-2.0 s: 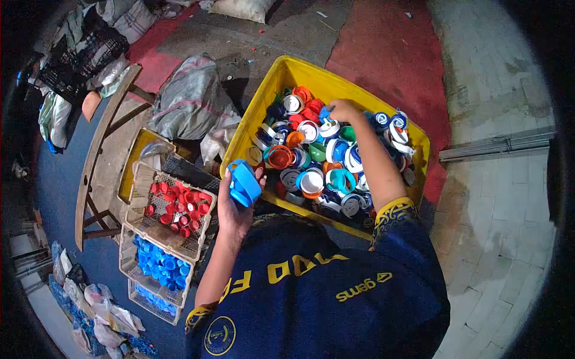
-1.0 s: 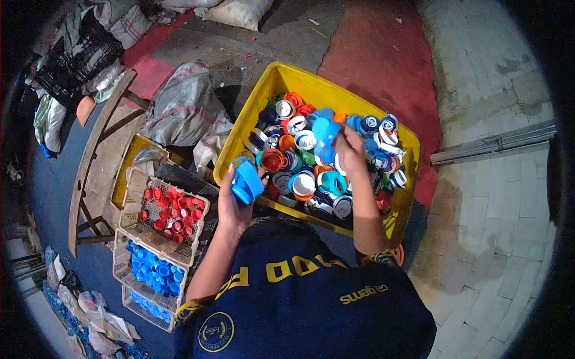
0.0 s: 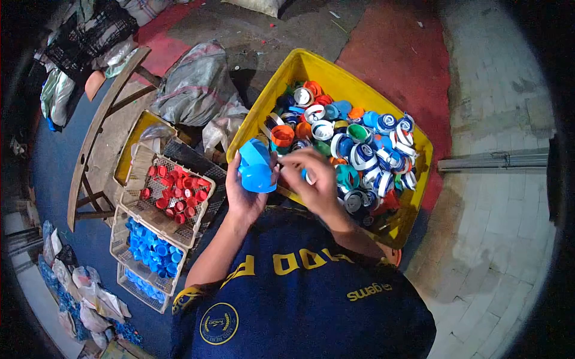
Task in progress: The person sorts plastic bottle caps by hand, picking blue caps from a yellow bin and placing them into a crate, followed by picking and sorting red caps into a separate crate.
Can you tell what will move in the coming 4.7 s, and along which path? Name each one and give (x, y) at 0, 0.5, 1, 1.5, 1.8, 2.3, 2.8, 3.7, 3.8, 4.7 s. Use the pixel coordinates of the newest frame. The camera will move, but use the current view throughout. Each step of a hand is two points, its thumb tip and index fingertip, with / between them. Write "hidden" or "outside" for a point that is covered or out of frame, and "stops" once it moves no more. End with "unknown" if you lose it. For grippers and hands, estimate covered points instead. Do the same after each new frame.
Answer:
bunch of blue plastic caps: (254, 160) (245, 163) (249, 156) (258, 152) (255, 153) (249, 162) (244, 160) (182, 268) (174, 278) (122, 276)
blue plastic cap: (295, 112) (296, 108) (310, 113) (261, 167) (256, 167) (249, 176) (246, 173) hidden hidden hidden
blue plastic cap: hidden hidden hidden (319, 107) (319, 107) (317, 108) (305, 117) (182, 265) (170, 277) hidden
left hand: (235, 153)/(260, 148) (226, 158)/(250, 150) (229, 148)/(253, 143) (236, 144)/(268, 139) (234, 144)/(262, 138) (228, 154)/(254, 148) (222, 152)/(249, 143) (173, 273)/(178, 256) (166, 283)/(168, 268) (125, 284)/(129, 279)
right hand: (283, 173)/(283, 160) (302, 111)/(299, 104) (314, 122)/(313, 114) (270, 183)/(257, 172) (287, 185)/(281, 176) (310, 105)/(316, 93) (299, 127)/(309, 101) (189, 266)/(180, 248) (174, 277)/(168, 261) (126, 267)/(129, 261)

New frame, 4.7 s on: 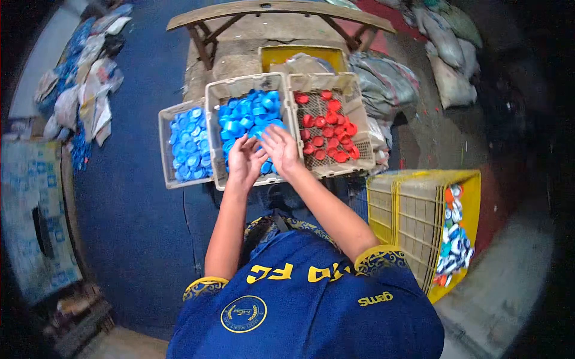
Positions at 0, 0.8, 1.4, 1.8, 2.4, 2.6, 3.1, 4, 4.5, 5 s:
bunch of red plastic caps: hidden hidden hidden hidden (461, 204) (461, 204) (457, 197) (477, 217) (477, 220) (470, 213)
white and blue cap: hidden hidden hidden (456, 193) (465, 212) stops
left hand: (244, 135)/(256, 138) (383, 169)/(386, 172) (436, 207)/(436, 208) (433, 200)/(433, 202) (444, 192)/(443, 194) (446, 192)/(446, 195) (447, 191)/(446, 194) (461, 203)/(461, 203) (478, 203)/(475, 208) (473, 196)/(473, 199)
right hand: (279, 127)/(271, 125) (438, 216)/(436, 210) (450, 202)/(451, 196) (448, 205)/(448, 198) (461, 214)/(461, 215) (459, 212)/(462, 211) (453, 207)/(451, 196) (476, 223)/(477, 218) (469, 232)/(471, 228) (478, 228)/(481, 225)

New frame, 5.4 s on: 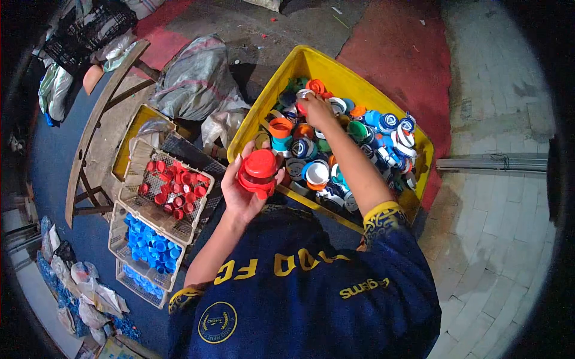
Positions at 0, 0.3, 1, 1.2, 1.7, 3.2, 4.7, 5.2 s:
bunch of red plastic caps: (259, 172) (236, 179) (244, 183) (242, 188) (240, 186) (240, 179) (225, 225) (186, 239)
red cap with loop handle: (302, 107) (308, 103) (274, 160) (260, 161) (252, 158) (248, 153) (214, 201) (167, 228)
red cap with strap: hidden hidden hidden hidden hidden (340, 98) (238, 201) (189, 219)
left hand: (235, 156)/(251, 142) (210, 167)/(224, 147) (214, 167)/(236, 147) (212, 170)/(236, 148) (212, 171)/(232, 150) (214, 162)/(239, 142) (200, 222)/(207, 202) (161, 243)/(169, 226)
right hand: (311, 113)/(301, 100) (311, 114)/(311, 94) (263, 178)/(281, 140) (258, 181)/(273, 150) (263, 175)/(265, 143) (339, 107)/(347, 98) (253, 177)/(229, 180) (187, 204)/(176, 207)

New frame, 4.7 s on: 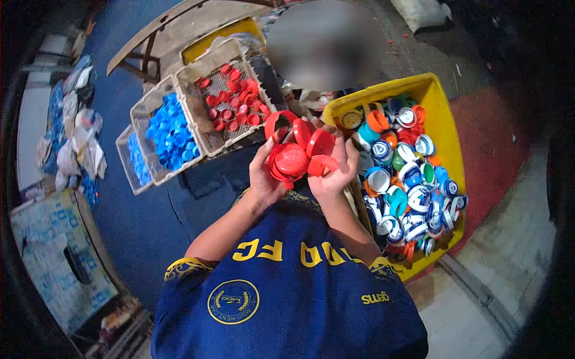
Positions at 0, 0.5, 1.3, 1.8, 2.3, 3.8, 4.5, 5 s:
bunch of red plastic caps: (289, 162) (227, 148) (197, 92) hidden hidden hidden hidden hidden
red cap with loop handle: (298, 132) (219, 125) hidden hidden hidden hidden hidden hidden
red cap with strap: (321, 150) (246, 132) hidden hidden hidden hidden hidden hidden
red ring-shaped cap: hidden hidden hidden hidden hidden (325, 157) (305, 140) (310, 132)
red plastic cap: hidden hidden hidden hidden (350, 131) (350, 131) (335, 126) (352, 119)
left hand: (269, 140)/(287, 128) (200, 134)/(219, 124) (183, 114)/(201, 111) (219, 117)/(228, 119) (278, 137)/(288, 139) (326, 130)/(337, 134) (298, 117)/(310, 119) (302, 111)/(316, 113)
right hand: (351, 140)/(329, 126) (257, 117)/(242, 113) (216, 98)/(219, 101) (251, 128)/(253, 124) (386, 159)/(390, 154) (334, 177)/(337, 153) (329, 119)/(331, 121) (357, 127)/(364, 121)

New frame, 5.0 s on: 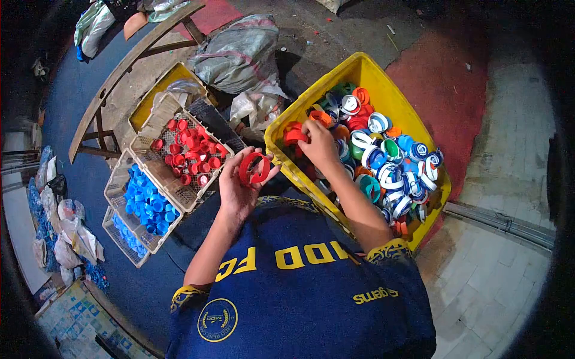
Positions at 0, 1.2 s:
red ring-shaped cap: (254, 169) (271, 172)
red plastic cap: (295, 134) (275, 154)
left hand: (239, 154)/(254, 149) (262, 149)/(272, 134)
right hand: (302, 139)/(305, 131) (286, 171)/(277, 164)

